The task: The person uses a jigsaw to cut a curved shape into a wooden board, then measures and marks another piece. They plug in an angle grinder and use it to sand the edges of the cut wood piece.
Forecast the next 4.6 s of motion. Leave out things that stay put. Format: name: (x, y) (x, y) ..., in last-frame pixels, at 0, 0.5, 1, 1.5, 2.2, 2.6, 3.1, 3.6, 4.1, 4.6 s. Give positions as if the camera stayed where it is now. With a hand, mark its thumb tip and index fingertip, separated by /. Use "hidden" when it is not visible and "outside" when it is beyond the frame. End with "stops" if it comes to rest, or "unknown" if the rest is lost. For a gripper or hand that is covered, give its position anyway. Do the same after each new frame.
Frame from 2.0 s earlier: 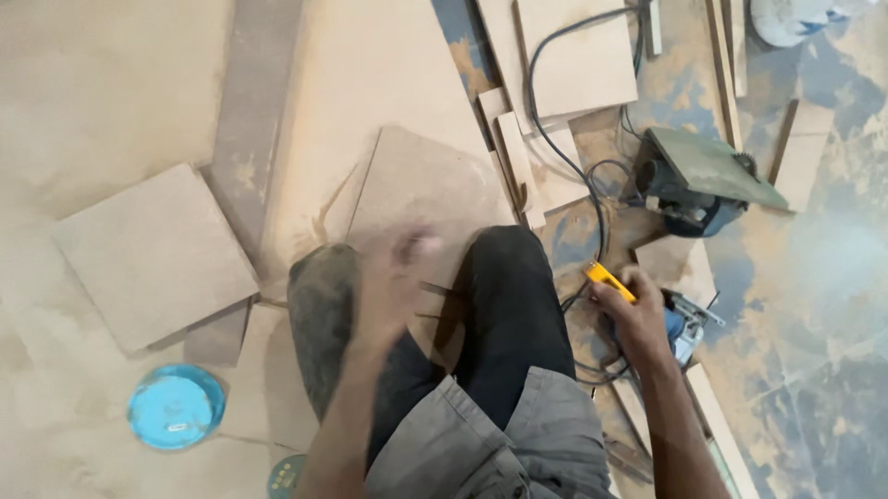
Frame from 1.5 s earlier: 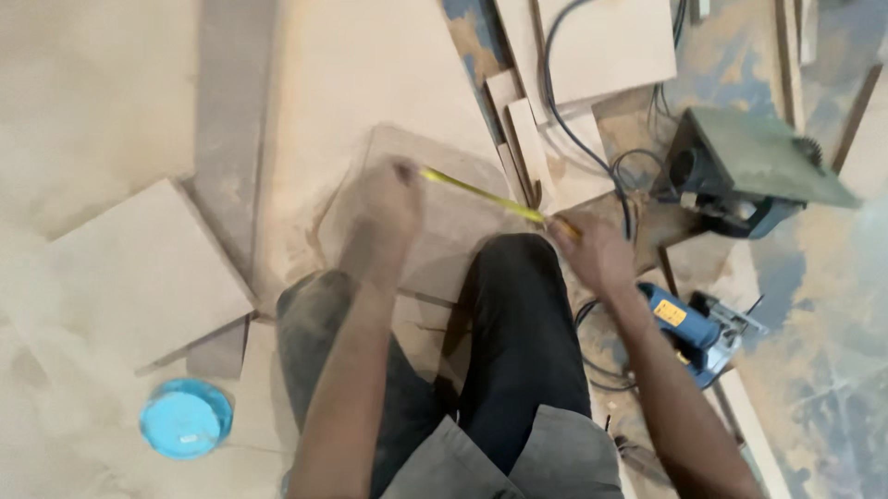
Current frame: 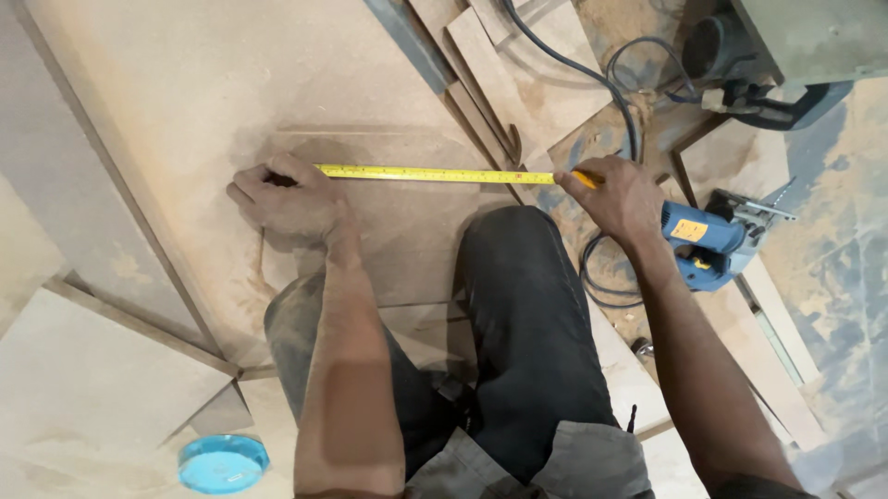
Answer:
yellow tape measure: (586, 180) (588, 175) (590, 173) (581, 154) (473, 170) (408, 77) outside outside (455, 92) (496, 156)
wooden board with rounded corner: (382, 219) (382, 219) (382, 219) (382, 219) (331, 171) (324, 191) (324, 191) (324, 191) (324, 191) (347, 196)
left hand: (266, 159)/(277, 175) (265, 162)/(278, 176) (262, 161)/(270, 175) (260, 157)/(259, 162) (357, 191)/(297, 187) (232, 204)/(238, 212) (185, 214)/(193, 218) (187, 217)/(203, 224) (230, 263)/(239, 268) (302, 253)/(273, 259)
right hand: (557, 178)/(576, 174) (560, 173)/(582, 170) (562, 173)/(586, 167) (561, 148)/(574, 143) (434, 190)/(446, 148) (384, 88)/(391, 60) (376, 6)/outside (376, 14)/outside (451, 98)/(466, 75) (463, 177)/(481, 152)

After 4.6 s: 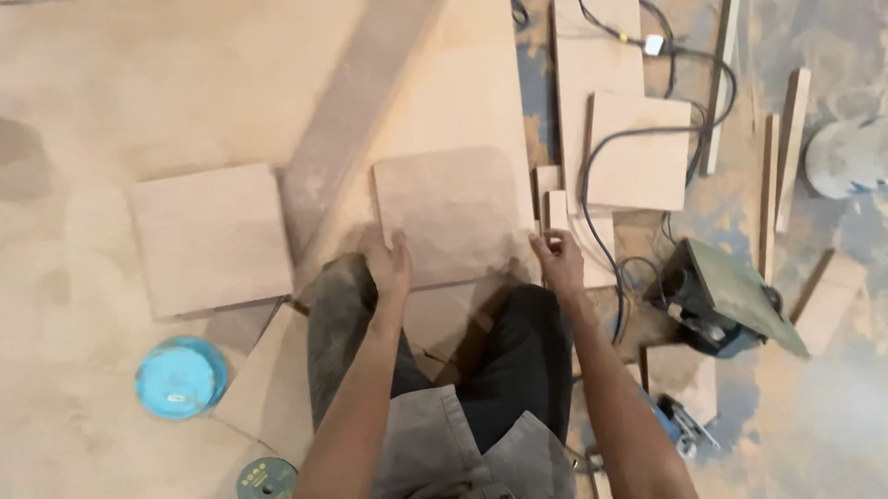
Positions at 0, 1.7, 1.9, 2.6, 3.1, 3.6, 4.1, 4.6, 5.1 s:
yellow tape measure: (554, 245) hidden hidden (413, 332) stops
wooden board with rounded corner: (447, 218) hidden outside (153, 333) (191, 298) (152, 337) (73, 415) (55, 468) (296, 343)
left hand: (400, 229)/(372, 224) outside outside (153, 424)/(149, 394) (198, 382)/(185, 355) (244, 364)/(265, 318) outside outside (218, 364)/(199, 329)
right hand: (534, 240)/(547, 237) outside outside (227, 315)/(247, 241) (259, 383)/(317, 300) (232, 424)/(210, 407) (171, 476)/(130, 479) outside (385, 380)/(409, 315)

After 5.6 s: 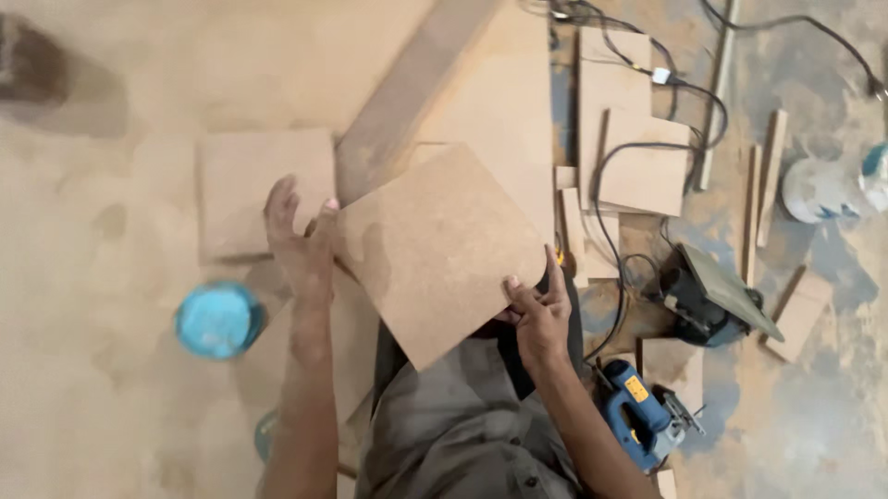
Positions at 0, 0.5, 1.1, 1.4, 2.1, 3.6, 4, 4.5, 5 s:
yellow tape measure: (559, 258) (559, 258) (566, 246) (600, 195) (609, 124) (607, 293) (583, 369) (579, 362) (579, 362)
wooden board with rounded corner: (441, 254) (503, 187) (517, 152) stops
extension cord with white socket: (660, 76) (660, 76) (660, 76) (660, 76) (660, 76) (660, 76) (660, 76) (660, 76) (707, 23)
black jigsaw plug and cord: (677, 82) (677, 82) (677, 82) (677, 82) (677, 82) (677, 82) (677, 82) (677, 82) (676, 101)
left hand: (338, 209)/(293, 181) (436, 211)/(426, 189) (516, 190)/(515, 166) (571, 189)/(573, 198) (454, 91)/(448, 90) (496, 172)/(458, 137) (514, 217)/(486, 156) (600, 174)/(590, 126) (586, 150)/(568, 121)
right hand: (511, 278)/(549, 246) (557, 259)/(570, 242) (567, 235)/(568, 241) (633, 187)/(609, 176) (602, 135)/(595, 133) (596, 276)/(615, 272) (582, 352)/(585, 353) (700, 125)/(726, 105) (700, 90)/(696, 90)

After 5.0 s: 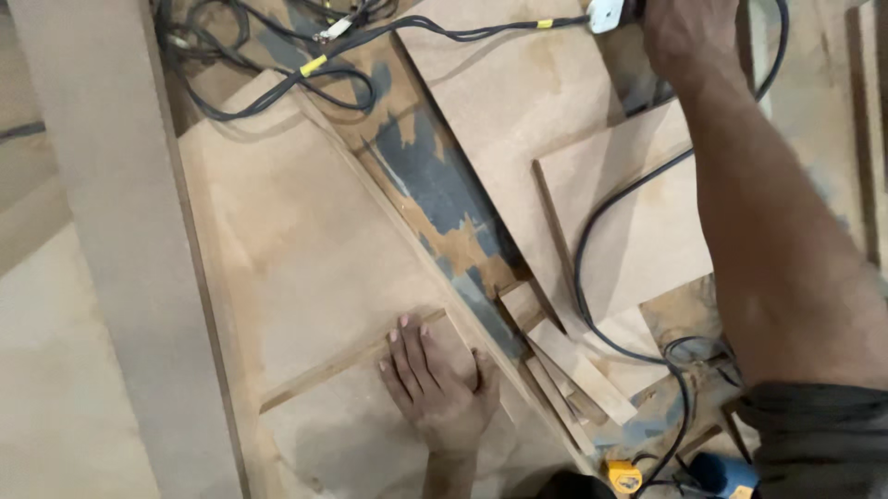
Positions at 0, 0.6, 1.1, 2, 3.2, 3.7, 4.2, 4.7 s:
extension cord with white socket: (605, 14) (642, 469) outside outside hidden hidden hidden (291, 225)
black jigsaw plug and cord: (634, 8) outside outside hidden hidden hidden hidden hidden
left hand: (475, 347)/(420, 329) (495, 425)/(474, 375) (459, 488)/(478, 467) outside (275, 164)/(280, 118) (294, 231)/(276, 191) (285, 206)/(266, 166) (322, 214)/(310, 201)
right hand: (668, 4)/(660, 3) (641, 476)/(646, 450) outside outside (162, 209)/(118, 131) outside unknown

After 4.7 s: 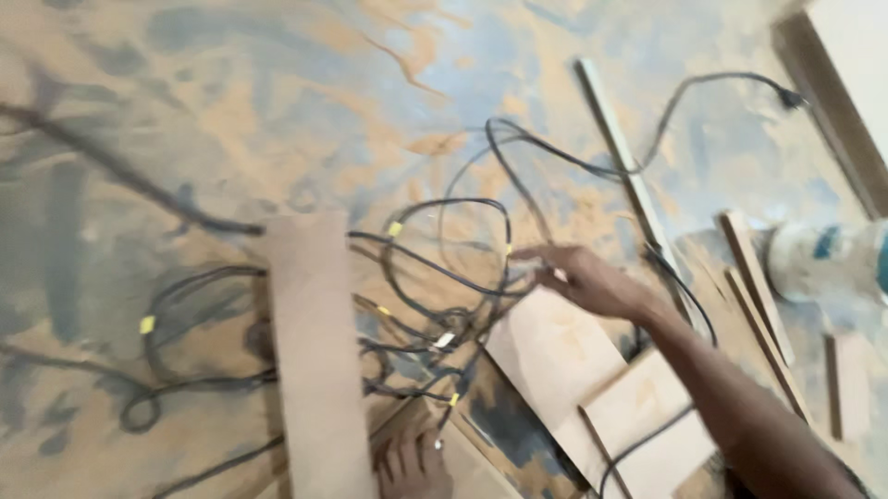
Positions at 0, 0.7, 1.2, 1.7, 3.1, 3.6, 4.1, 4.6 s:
long wooden plank: (319, 367) (319, 367) (319, 367) (319, 367) (319, 367) outside outside outside
extension cord with white socket: (438, 444) (428, 441) (422, 448) (432, 416) outside (733, 456) stops
black grinder plug and cord: (791, 98) (791, 98) (671, 222) outside outside outside stops
left hand: (438, 430)/(428, 421) (420, 435)/(411, 424) (416, 435)/(405, 422) (435, 417)/(419, 399) outside outside outside (209, 498)/(182, 483)
right hand: (535, 264)/(515, 249) (564, 362)/(561, 338) (654, 210)/(666, 216) outside outside outside outside (373, 490)/(404, 450)

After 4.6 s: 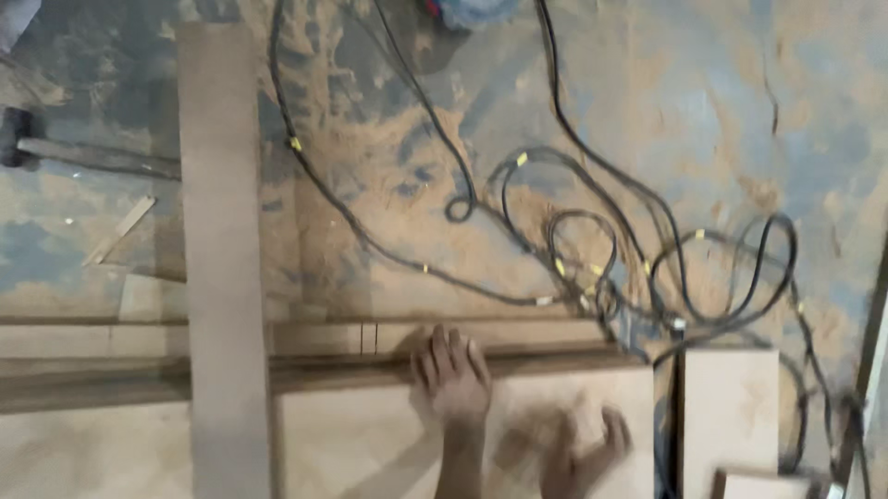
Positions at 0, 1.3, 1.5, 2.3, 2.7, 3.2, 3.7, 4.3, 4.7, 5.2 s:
blue angle grinder: (465, 11) outside outside outside outside outside outside outside outside outside
left hand: (471, 348)/(453, 331) (499, 403)/(459, 357) outside outside outside outside/(484, 491) outside outside outside outside
right hand: (567, 402)/(600, 388) outside outside outside outside outside outside outside outside outside

